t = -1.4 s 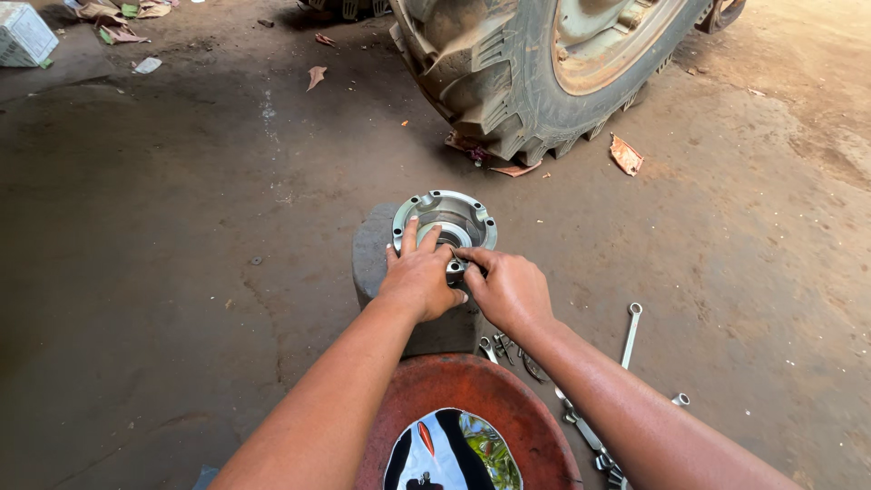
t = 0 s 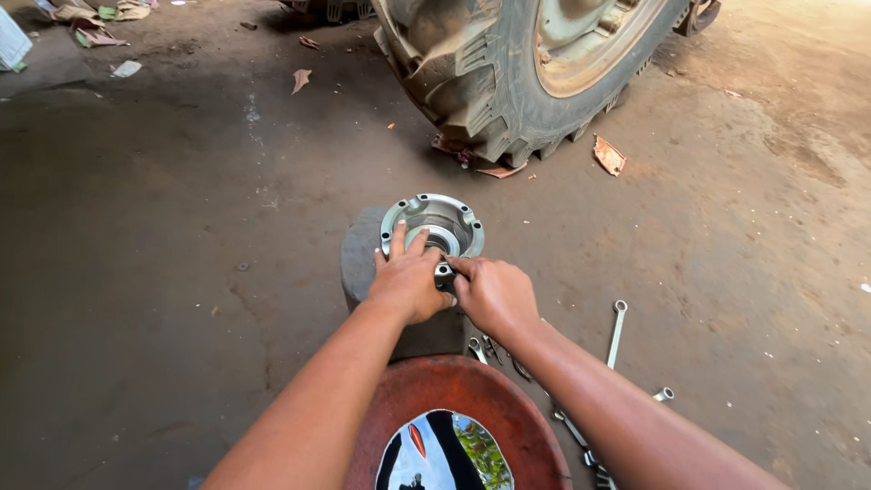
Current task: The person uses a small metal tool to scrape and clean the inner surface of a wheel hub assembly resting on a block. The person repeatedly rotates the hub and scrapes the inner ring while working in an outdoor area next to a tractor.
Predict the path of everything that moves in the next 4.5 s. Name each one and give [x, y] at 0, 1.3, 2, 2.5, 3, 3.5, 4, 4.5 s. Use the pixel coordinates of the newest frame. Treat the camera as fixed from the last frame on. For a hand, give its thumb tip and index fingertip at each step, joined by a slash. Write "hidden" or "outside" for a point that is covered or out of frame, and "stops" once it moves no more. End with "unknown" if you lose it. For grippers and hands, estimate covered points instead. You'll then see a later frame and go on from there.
small flat metal scraper: [444, 257] [452, 264] [457, 247] [453, 264] [504, 257] [517, 252] stops
left hand: [454, 310]/[443, 259] [452, 309]/[440, 255] [456, 308]/[445, 258] [456, 309]/[446, 261] [459, 307]/[446, 262] [486, 317]/[461, 267] [478, 277]/[488, 272] [454, 278]/[451, 277]
right hand: [465, 290]/[453, 272] [465, 289]/[454, 273] [467, 271]/[460, 254] [469, 284]/[460, 268] [515, 272]/[505, 264] [531, 260]/[521, 254] [539, 257]/[528, 251] [529, 259]/[524, 258]

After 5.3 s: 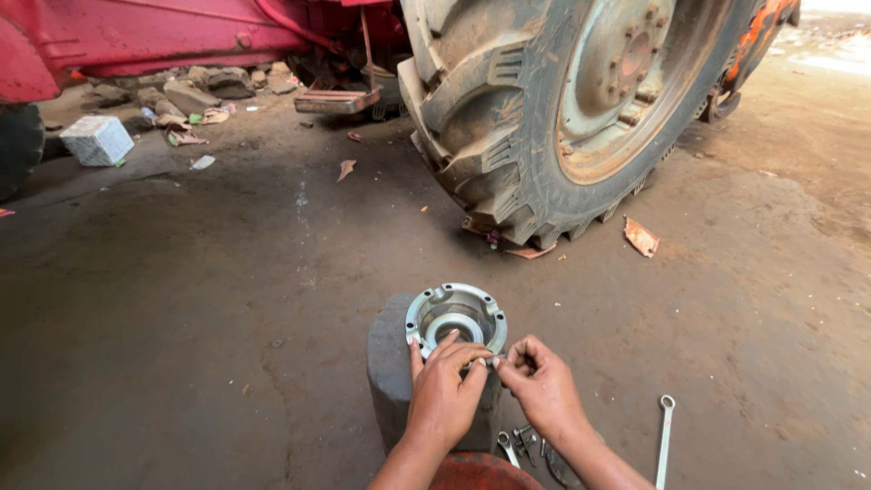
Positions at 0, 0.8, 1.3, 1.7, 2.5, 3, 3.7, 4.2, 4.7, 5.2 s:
small flat metal scraper: [495, 358] [488, 362] [483, 357] [474, 366] [475, 356] hidden hidden hidden hidden hidden
left hand: [482, 365]/[489, 357] [470, 358]/[467, 362] [461, 345]/[454, 338] [465, 355]/[453, 337] [460, 362]/[452, 341] [474, 356]/[459, 328] [484, 347]/[459, 326] [488, 357]/[460, 331] stops
right hand: [499, 362]/[511, 368] [498, 372]/[488, 357] [487, 363]/[491, 352] [480, 375]/[479, 363] [482, 369]/[476, 354] [489, 394]/[475, 364] [488, 421]/[478, 357] [483, 390]/[481, 380] [484, 387]/[478, 376] [476, 386]/[475, 377]

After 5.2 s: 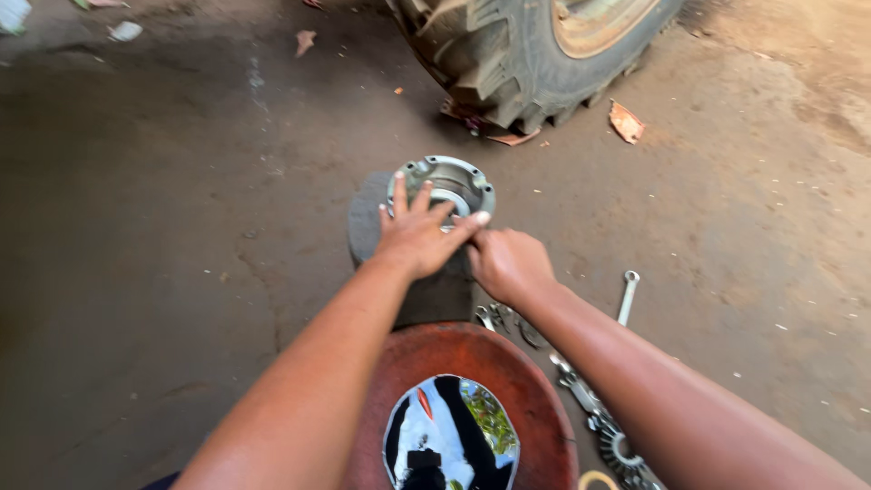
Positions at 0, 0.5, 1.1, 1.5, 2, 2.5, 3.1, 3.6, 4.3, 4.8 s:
right hand: [473, 258]/[472, 252] [481, 263]/[478, 255] [483, 262]/[470, 237] [481, 259]/[466, 244] [481, 267]/[470, 248] [481, 267]/[470, 243] [484, 264]/[473, 241] [484, 266]/[475, 249] [481, 285]/[471, 238] [481, 294]/[469, 233]

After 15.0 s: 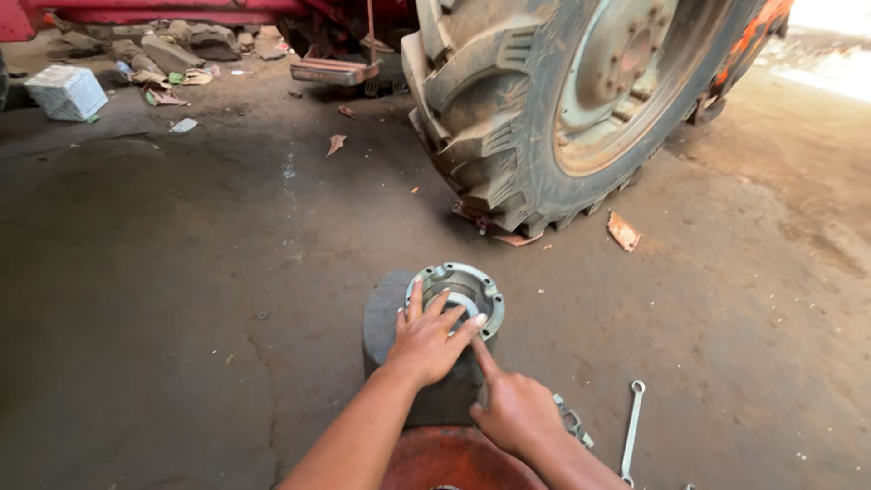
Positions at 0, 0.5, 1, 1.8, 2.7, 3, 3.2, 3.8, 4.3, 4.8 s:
right hand: [477, 411]/[477, 329] [476, 411]/[479, 327] [471, 412]/[485, 326] [473, 401]/[476, 328] [478, 401]/[478, 328] [475, 400]/[476, 329] [474, 404]/[475, 327] [476, 406]/[478, 329] [473, 403]/[475, 326] [469, 395]/[474, 324]

